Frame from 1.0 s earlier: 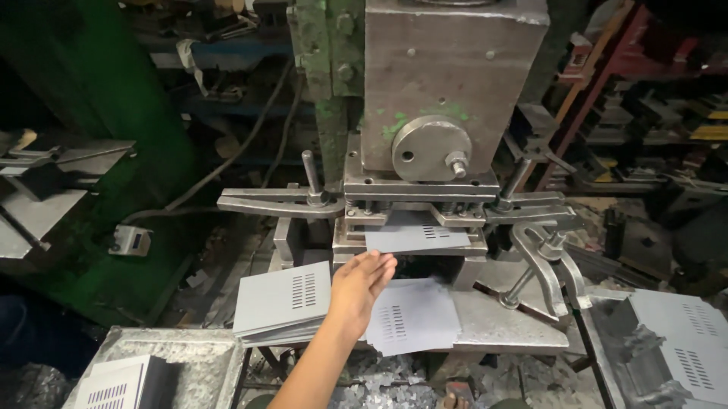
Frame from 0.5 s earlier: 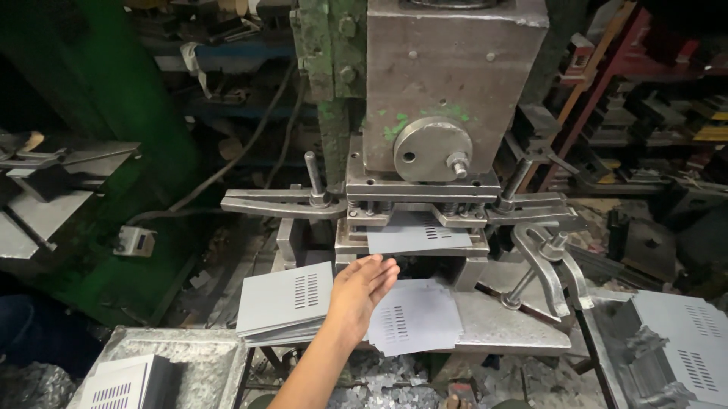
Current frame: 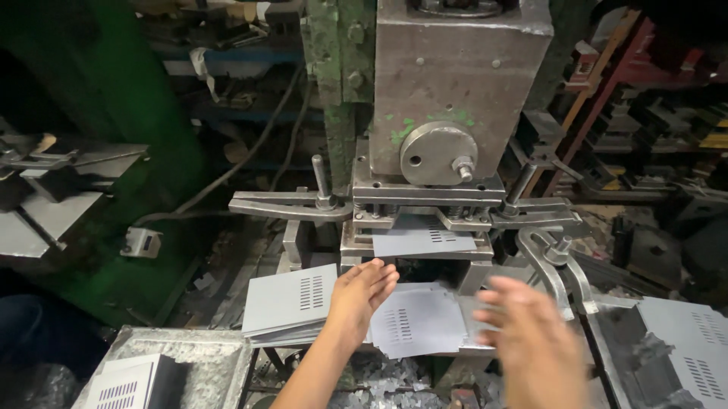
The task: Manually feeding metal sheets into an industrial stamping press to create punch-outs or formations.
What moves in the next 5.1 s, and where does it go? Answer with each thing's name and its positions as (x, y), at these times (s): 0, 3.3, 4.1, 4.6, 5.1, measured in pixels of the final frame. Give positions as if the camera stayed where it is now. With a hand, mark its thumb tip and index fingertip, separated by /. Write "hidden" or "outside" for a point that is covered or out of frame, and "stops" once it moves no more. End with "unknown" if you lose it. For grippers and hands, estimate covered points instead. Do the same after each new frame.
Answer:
grey slotted metal sheet: (423, 241) (414, 230) (412, 238) (422, 365) (408, 255)
right hand: (493, 295)/(472, 282) (410, 237)/(407, 241) (420, 247)/(415, 255) (459, 346)/(453, 352) (415, 278)/(404, 283)

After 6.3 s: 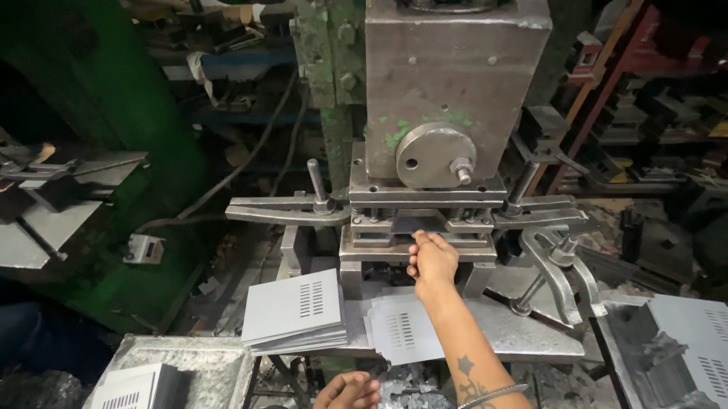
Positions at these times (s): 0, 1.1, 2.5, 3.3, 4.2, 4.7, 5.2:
grey slotted metal sheet: (421, 227) (416, 327) (406, 334) stops
grey slotted metal sheet: (292, 306) (291, 305) (422, 234) (419, 225) stops
left hand: (358, 379)/(367, 378) (241, 327)/(243, 334) (361, 283)/(374, 282) (358, 335)/(369, 335) (343, 346)/(355, 343) stops
right hand: (421, 233)/(417, 234) (429, 349)/(420, 349) (409, 243)/(401, 244) (414, 232)/(409, 232) stops

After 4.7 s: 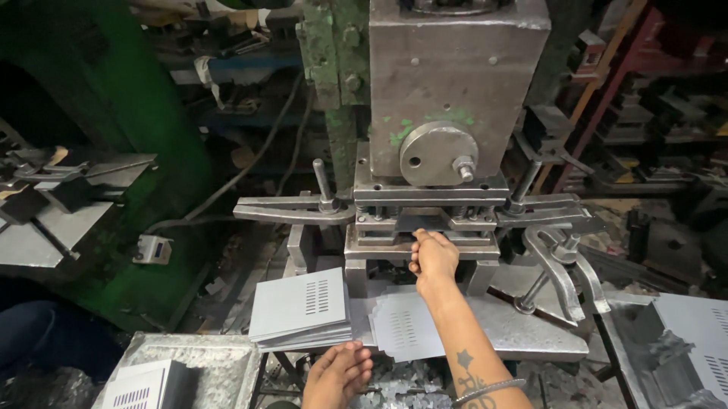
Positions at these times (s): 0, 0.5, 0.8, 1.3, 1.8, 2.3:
grey slotted metal sheet: (423, 225) (426, 226) (430, 290) (427, 291) (422, 226) (425, 222)
left hand: (349, 350)/(359, 346) (351, 350)/(359, 346) (336, 332)/(352, 327) (375, 291)/(384, 295) (369, 289)/(384, 287) (361, 322)/(375, 323)
right hand: (421, 232)/(419, 233) (423, 231)/(417, 233) (453, 306)/(449, 314) (467, 320)/(452, 321) (413, 239)/(407, 239) (422, 231)/(416, 232)

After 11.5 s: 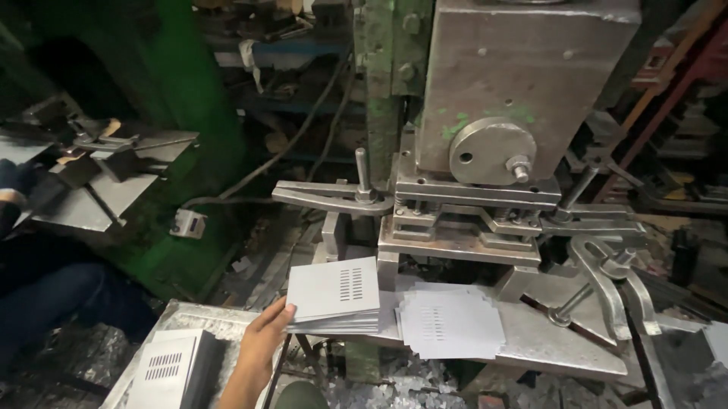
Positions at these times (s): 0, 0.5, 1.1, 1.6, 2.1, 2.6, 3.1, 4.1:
grey slotted metal sheet: (333, 287) (330, 285) (421, 292) (457, 242) (461, 228) stops
left hand: (291, 310)/(290, 301) (284, 307)/(287, 317) (361, 305)/(375, 306) (401, 262)/(411, 267) (339, 338)/(350, 338) (287, 333)/(298, 328) (299, 320)/(309, 316) (263, 305)/(264, 317)

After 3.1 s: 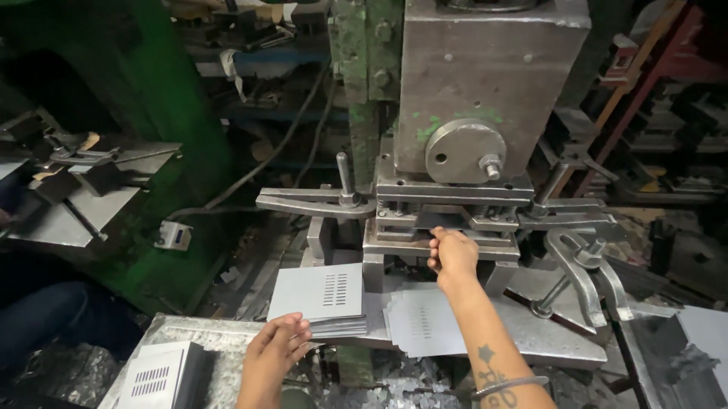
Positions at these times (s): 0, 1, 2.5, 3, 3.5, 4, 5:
grey slotted metal sheet: (442, 223) (444, 223) (451, 269) (445, 258) (448, 229) (443, 227) (444, 261)
left hand: (290, 323)/(300, 319) (253, 310)/(255, 322) (401, 274)/(402, 277) (396, 267)/(402, 268) (376, 324)/(386, 321) (377, 333)/(389, 333) (278, 329)/(285, 339)
right hand: (440, 230)/(434, 231) (442, 231)/(437, 231) (453, 307)/(441, 293) (450, 285)/(441, 285) (437, 235)/(432, 236) (445, 234)/(439, 235) (454, 289)/(449, 291)

